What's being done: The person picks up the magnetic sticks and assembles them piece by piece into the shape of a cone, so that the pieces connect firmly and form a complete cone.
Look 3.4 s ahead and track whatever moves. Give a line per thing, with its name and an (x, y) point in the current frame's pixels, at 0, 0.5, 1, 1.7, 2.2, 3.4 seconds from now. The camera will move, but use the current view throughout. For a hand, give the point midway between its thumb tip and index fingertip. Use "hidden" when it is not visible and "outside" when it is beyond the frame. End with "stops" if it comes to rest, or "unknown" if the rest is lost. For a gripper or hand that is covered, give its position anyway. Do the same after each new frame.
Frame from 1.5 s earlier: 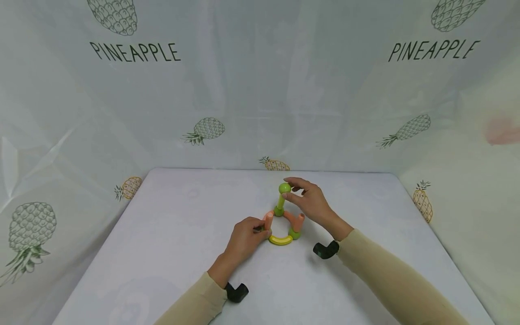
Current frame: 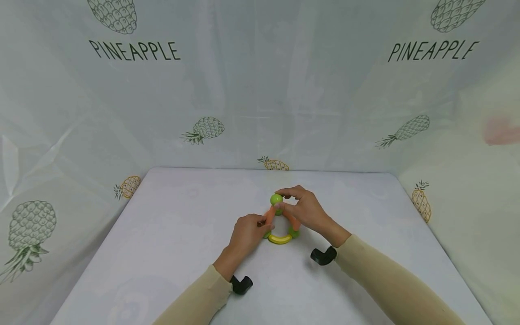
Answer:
orange magnetic stick: (297, 224) (297, 224) (298, 222) (288, 217) stops
left hand: (273, 228) (273, 222) (277, 200) (282, 202) stops
right hand: (276, 202) (293, 193) (302, 222) (287, 218) stops

